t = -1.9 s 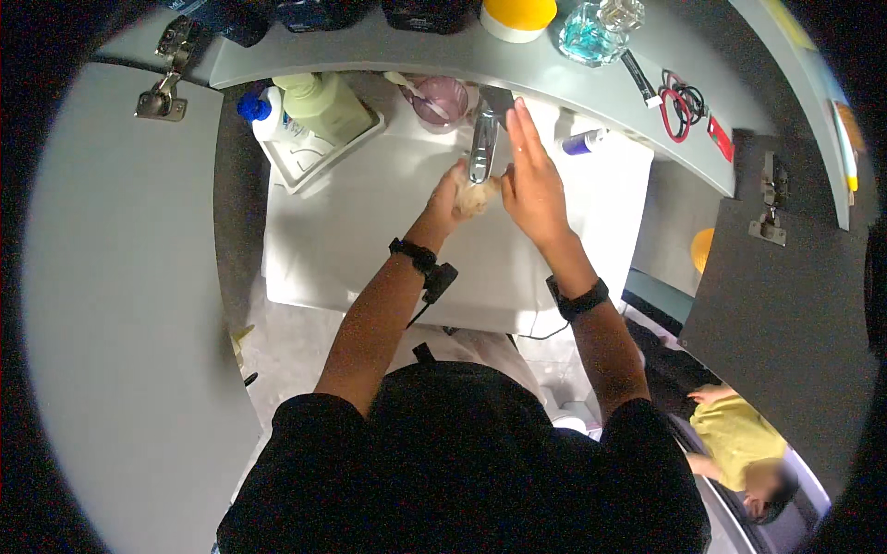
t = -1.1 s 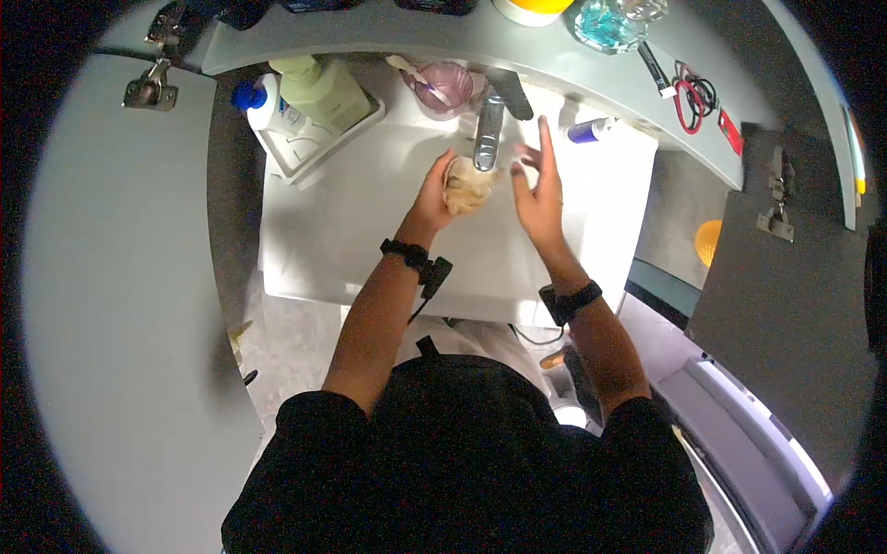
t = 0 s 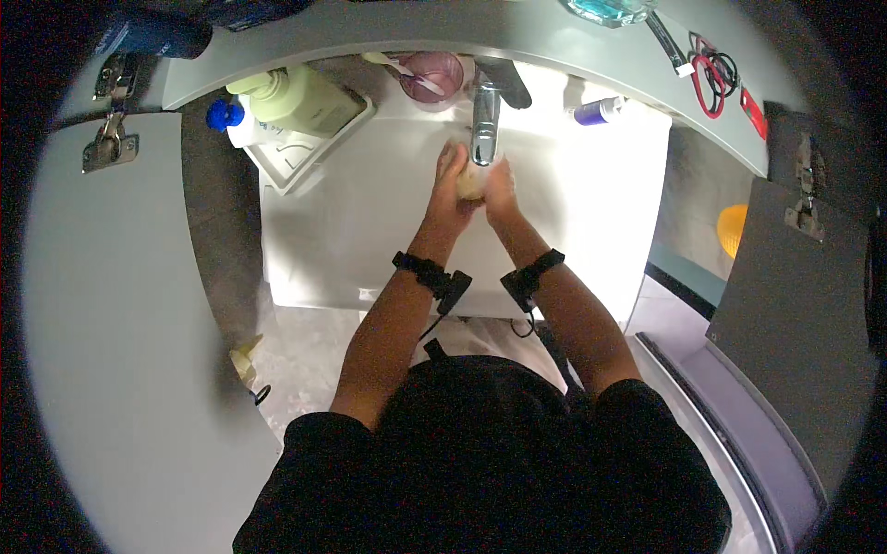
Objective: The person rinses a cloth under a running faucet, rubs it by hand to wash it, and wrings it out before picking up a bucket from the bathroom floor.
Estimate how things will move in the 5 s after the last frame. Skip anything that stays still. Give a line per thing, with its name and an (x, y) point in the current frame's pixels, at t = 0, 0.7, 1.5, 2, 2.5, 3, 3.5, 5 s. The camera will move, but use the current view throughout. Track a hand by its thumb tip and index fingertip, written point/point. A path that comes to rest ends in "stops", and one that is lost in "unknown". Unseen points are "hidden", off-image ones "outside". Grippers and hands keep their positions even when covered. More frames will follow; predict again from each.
beige cloth: (471, 181) (485, 170) (457, 226) hidden hidden hidden (447, 221) (506, 211)
left hand: (450, 151)/(467, 143) (477, 141)/(494, 148) (474, 188)/(482, 178) (464, 182)/(475, 179) (457, 179)/(469, 178) (455, 179)/(470, 181) (433, 175)/(467, 183) (487, 196)/(480, 205)
right hand: (470, 154)/(466, 154) (537, 157)/(522, 91) (441, 235)/(444, 197) (440, 209)/(445, 200) (435, 209)/(444, 202) (437, 213)/(441, 197) (449, 243)/(442, 207) (540, 144)/(526, 172)

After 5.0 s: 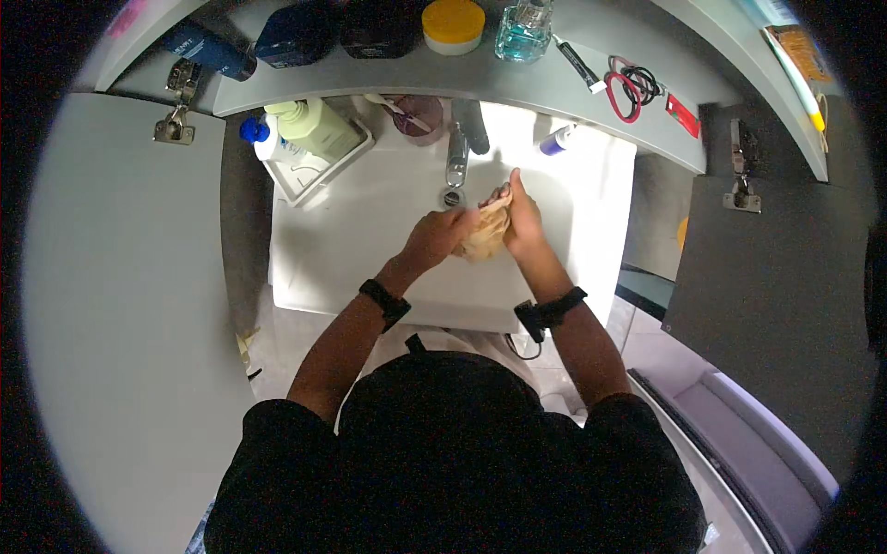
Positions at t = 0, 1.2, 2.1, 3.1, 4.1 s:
beige cloth: (486, 229) (486, 226) (386, 235) (537, 282) (549, 302)
left hand: (470, 214)/(465, 224) (491, 213)/(473, 213) (387, 213)/(376, 216) (391, 306)/(445, 260) outside
right hand: (519, 171)/(505, 195) (491, 171)/(487, 204) (584, 194)/(556, 192) (531, 269)/(522, 269) (545, 303)/(549, 289)

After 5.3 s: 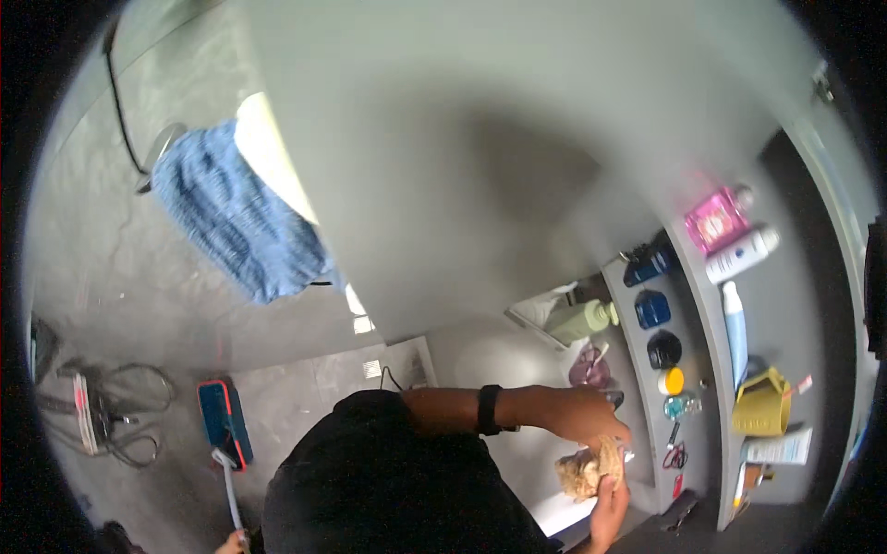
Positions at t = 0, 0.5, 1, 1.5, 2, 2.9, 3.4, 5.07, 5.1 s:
beige cloth: (588, 470) (602, 447) (618, 454) (628, 452) (613, 485) (611, 474) (618, 471) (601, 488) (601, 488)
left hand: (596, 451)/(618, 438) (615, 423)/(623, 416) (646, 441)/(635, 438) (630, 436)/(644, 416) (607, 437)/(612, 428) (624, 411)/(629, 408) (621, 420)/(629, 416) (614, 476)/(637, 468) (615, 475)/(638, 467)
right hand: (610, 475)/(613, 454) (627, 457)/(630, 454) (566, 477)/(666, 454) (632, 480)/(641, 475) (645, 518)/(649, 516) (625, 527)/(646, 515) (606, 528)/(637, 510) (597, 497)/(615, 494) (594, 498)/(611, 494)

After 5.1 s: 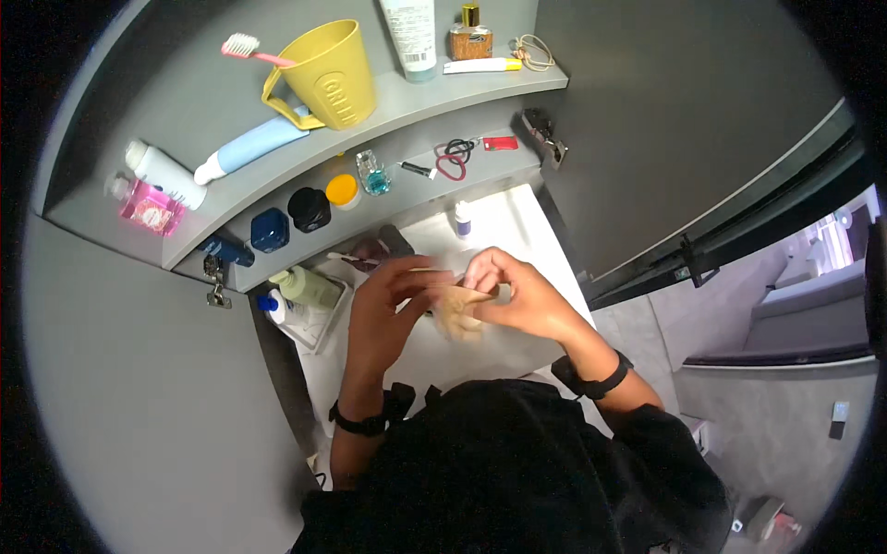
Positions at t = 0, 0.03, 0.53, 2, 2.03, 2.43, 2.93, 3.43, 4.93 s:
beige cloth: (459, 309) (459, 308) (472, 286) (557, 376) (559, 372) (580, 361) (549, 319) (580, 334) (630, 346)
left hand: (441, 296)/(434, 258) (438, 294)/(431, 259) (420, 285)/(426, 270) (548, 322)/(538, 312) (549, 322)/(539, 311) (591, 325)/(592, 313) (558, 237)/(534, 223) (525, 192)/(497, 176) (604, 362)/(614, 336)
right hand: (475, 309)/(475, 281) (478, 310)/(476, 283) (520, 281)/(518, 270) (592, 355)/(601, 344) (592, 356)/(602, 344) (584, 365)/(605, 321) (567, 361)/(565, 349) (621, 390)/(611, 385) (648, 358)/(617, 350)

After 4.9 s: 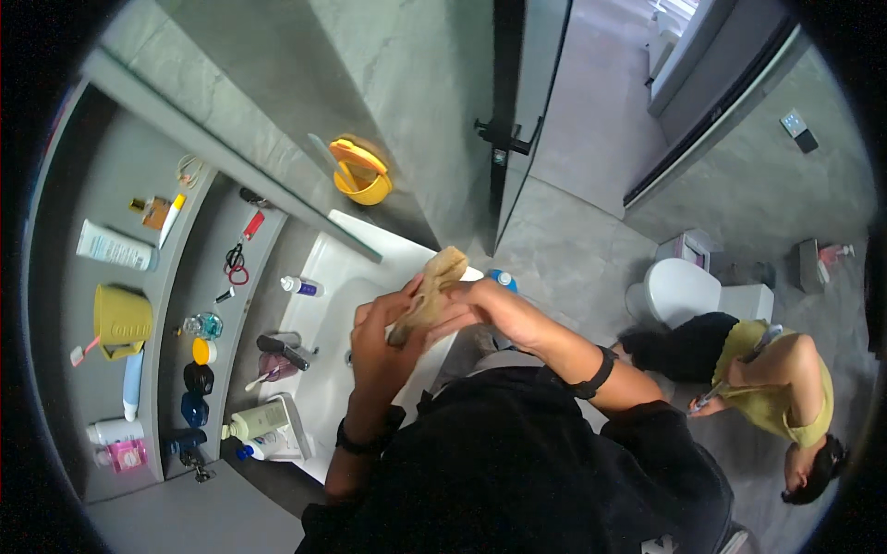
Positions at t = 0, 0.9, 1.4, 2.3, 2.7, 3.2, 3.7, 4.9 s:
beige cloth: (431, 291) (447, 288) (439, 334) (454, 297) (437, 317) (493, 324) (492, 352) (630, 212)
left hand: (426, 322)/(406, 298) (410, 274)/(404, 266) (418, 292)/(421, 292) (426, 283)/(426, 276) (438, 292)/(416, 289) (480, 318)/(469, 309) (495, 354)/(478, 353) (624, 184)/(621, 190)
right hand: (454, 288)/(423, 305) (480, 315)/(480, 294) (590, 382)/(596, 383) (591, 380)/(589, 381) (580, 340)/(579, 342) (591, 362)/(603, 356) (564, 359)/(564, 363) (612, 353)/(618, 355)

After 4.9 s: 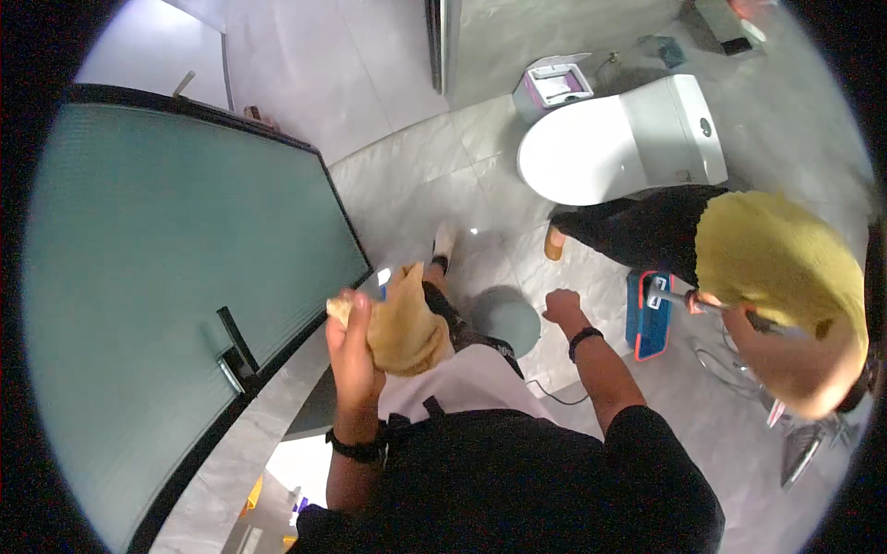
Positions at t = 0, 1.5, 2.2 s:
beige cloth: (402, 325) (417, 267) (316, 295)
gray-green bucket: (506, 321) (506, 295) (406, 171)
left hand: (357, 296)/(364, 298) (384, 245)/(386, 259) (356, 255)/(343, 246)
right hand: (545, 314)/(554, 306) (504, 320)/(505, 322) (435, 193)/(447, 181)

